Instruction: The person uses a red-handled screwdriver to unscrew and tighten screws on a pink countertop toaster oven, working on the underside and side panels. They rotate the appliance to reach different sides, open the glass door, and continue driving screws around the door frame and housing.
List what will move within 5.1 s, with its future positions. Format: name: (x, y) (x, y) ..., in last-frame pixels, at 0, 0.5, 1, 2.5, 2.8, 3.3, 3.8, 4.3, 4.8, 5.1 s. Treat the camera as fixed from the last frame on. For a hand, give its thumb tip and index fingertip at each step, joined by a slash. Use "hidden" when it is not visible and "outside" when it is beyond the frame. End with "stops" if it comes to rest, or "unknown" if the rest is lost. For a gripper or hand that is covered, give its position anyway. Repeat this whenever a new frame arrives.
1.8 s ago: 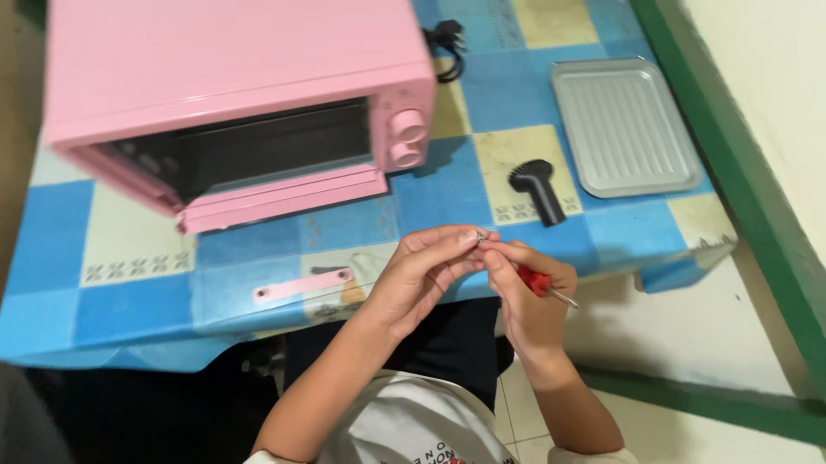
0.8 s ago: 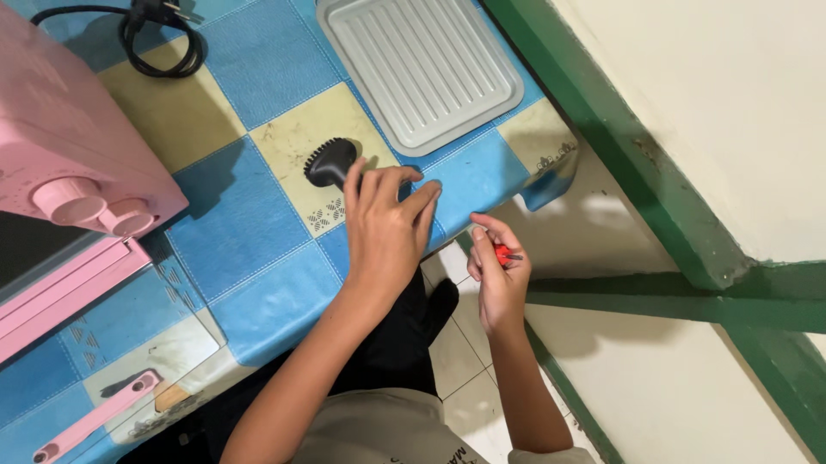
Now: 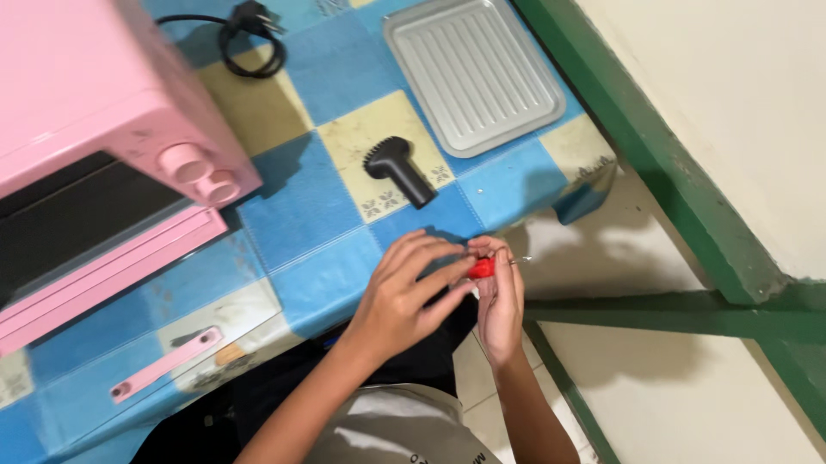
red-handled screwdriver: (485, 267) (360, 287) (194, 237) (157, 215) (156, 219) (164, 214) (168, 211) (176, 216) (166, 215) (168, 216)
left hand: (467, 288)/(469, 260) (343, 317)/(337, 284) (168, 264)/(151, 233) (140, 239)/(134, 208) (140, 241)/(133, 215) (148, 241)/(135, 214) (162, 253)/(135, 210) (156, 225)/(179, 211) (125, 248)/(123, 216) (157, 235)/(123, 233)
right hand: (508, 252)/(480, 241) (372, 258)/(329, 247) (213, 209)/(211, 239) (183, 197)/(185, 242) (181, 199)/(186, 242) (184, 192)/(185, 233) (190, 192)/(187, 224) (197, 195)/(204, 230) (196, 190)/(201, 229) (197, 187)/(201, 228)

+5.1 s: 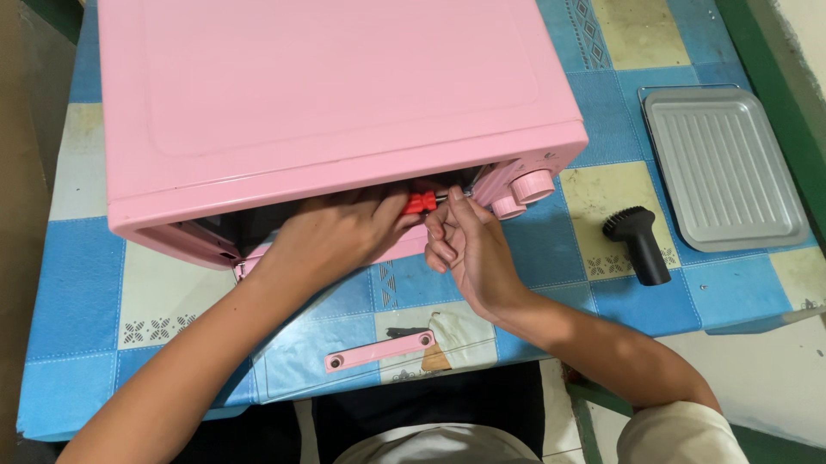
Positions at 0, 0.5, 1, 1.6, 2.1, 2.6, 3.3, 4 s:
left hand: (407, 216)/(381, 204) (405, 205)/(397, 214) (419, 232)/(400, 185) (414, 221)/(399, 222) (420, 212)/(405, 168) (420, 218)/(409, 181) (419, 218)/(396, 176) (412, 204)/(408, 213)

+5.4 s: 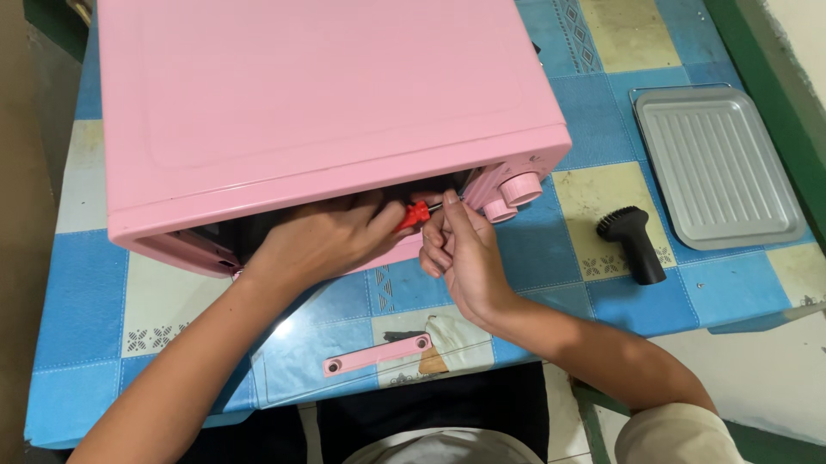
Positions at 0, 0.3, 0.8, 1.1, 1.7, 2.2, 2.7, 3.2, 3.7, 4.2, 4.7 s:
left hand: (400, 226)/(376, 202) (409, 225)/(391, 216) (417, 241)/(390, 175) (402, 221)/(369, 207) (401, 216)/(398, 230) (415, 239)/(390, 208) (414, 236)/(394, 214) (414, 235)/(391, 211) (414, 233)/(389, 209) (419, 233)/(395, 220) (411, 225)/(393, 196)
right hand: (455, 193)/(442, 231) (454, 194)/(444, 232) (458, 193)/(446, 231) (458, 192)/(446, 231) (460, 193)/(447, 233) (463, 194)/(446, 231) (472, 196)/(453, 239) (472, 198)/(438, 213) (468, 201)/(456, 245) (457, 205)/(453, 232) (464, 202)/(454, 234)

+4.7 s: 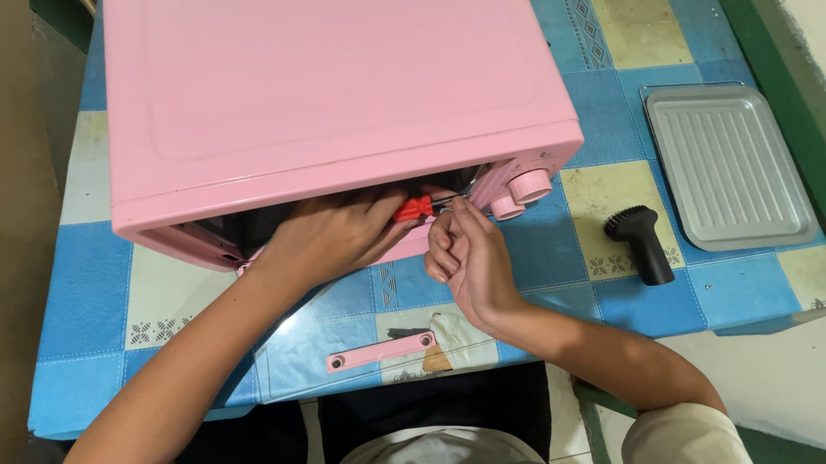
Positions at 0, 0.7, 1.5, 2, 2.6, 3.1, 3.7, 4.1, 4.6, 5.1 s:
left hand: (409, 220)/(391, 190) (414, 223)/(395, 188) (405, 208)/(397, 219) (418, 227)/(400, 190) (416, 220)/(406, 188) (415, 216)/(406, 180) (414, 217)/(406, 176) (417, 220)/(410, 169) (413, 217)/(409, 187) (411, 215)/(403, 189)
right hand: (463, 197)/(452, 230) (470, 192)/(455, 231) (474, 193)/(456, 220) (472, 196)/(454, 222) (469, 196)/(443, 209) (471, 192)/(446, 211) (472, 193)/(428, 195) (469, 196)/(458, 225) (472, 194)/(442, 207) (462, 199)/(455, 223)

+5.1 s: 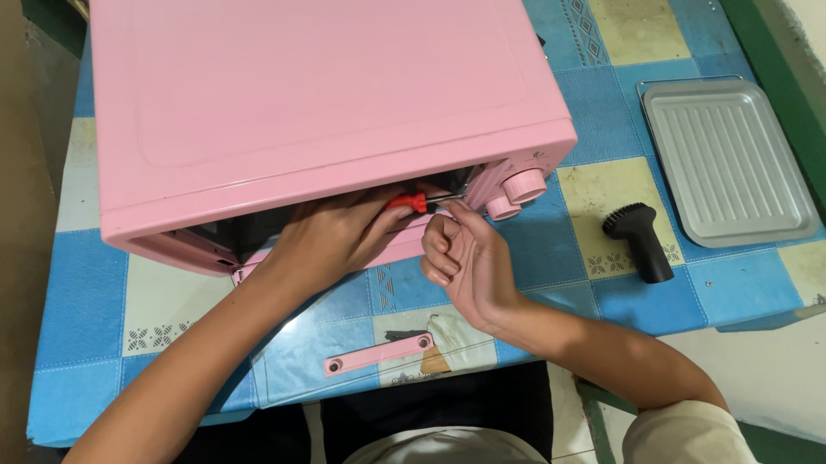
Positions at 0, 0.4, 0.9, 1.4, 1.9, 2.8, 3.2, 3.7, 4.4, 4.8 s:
red-handled screwdriver: (412, 202) (411, 208) (411, 204) (412, 208) (412, 206) (413, 232) (421, 261) (512, 284) (550, 293) (563, 326)
left hand: (405, 217)/(398, 191) (414, 235)/(403, 182) (409, 225)/(399, 181) (411, 231)/(389, 173) (407, 222)/(383, 189) (393, 212)/(381, 180) (389, 208)/(379, 179) (413, 214)/(407, 189) (421, 226)/(415, 215) (524, 340)/(534, 323)
right hand: (457, 200)/(450, 224) (451, 200)/(444, 221) (451, 198)/(442, 226) (453, 196)/(445, 227) (455, 193)/(446, 229) (446, 208)/(410, 210) (453, 237)/(419, 244) (558, 268)/(523, 268) (594, 295)/(562, 280) (601, 328)/(570, 311)

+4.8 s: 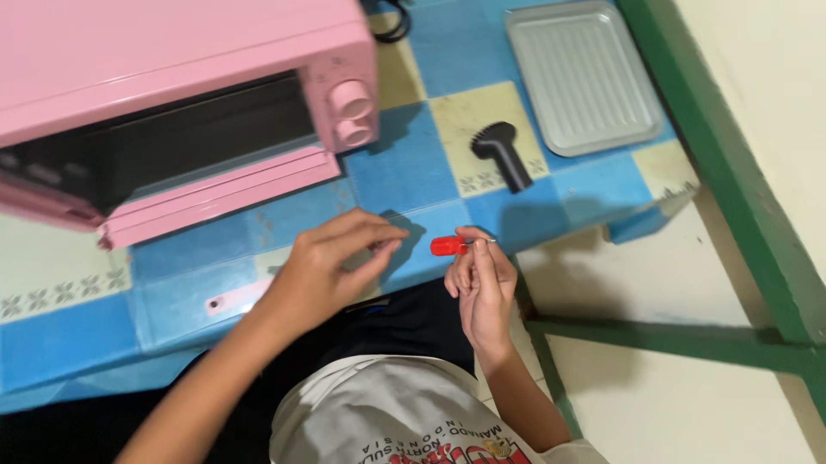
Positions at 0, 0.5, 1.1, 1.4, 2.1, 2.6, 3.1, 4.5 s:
red-handled screwdriver: (452, 245) (537, 268) (552, 272) (549, 279) (500, 284) (447, 292) (281, 258) (95, 141)
left hand: (393, 251)/(400, 234) (530, 247)/(535, 235) (564, 209)/(565, 197) (560, 210)/(565, 195) (524, 287)/(527, 274) (428, 291)/(430, 278) (223, 250)/(221, 239) (7, 175)/outside
right hand: (483, 241)/(458, 231) (566, 273)/(544, 257) (579, 277)/(560, 261) (577, 282)/(557, 265) (507, 287)/(511, 278) (436, 288)/(444, 273) (301, 273)/(285, 236) (101, 145)/(76, 135)

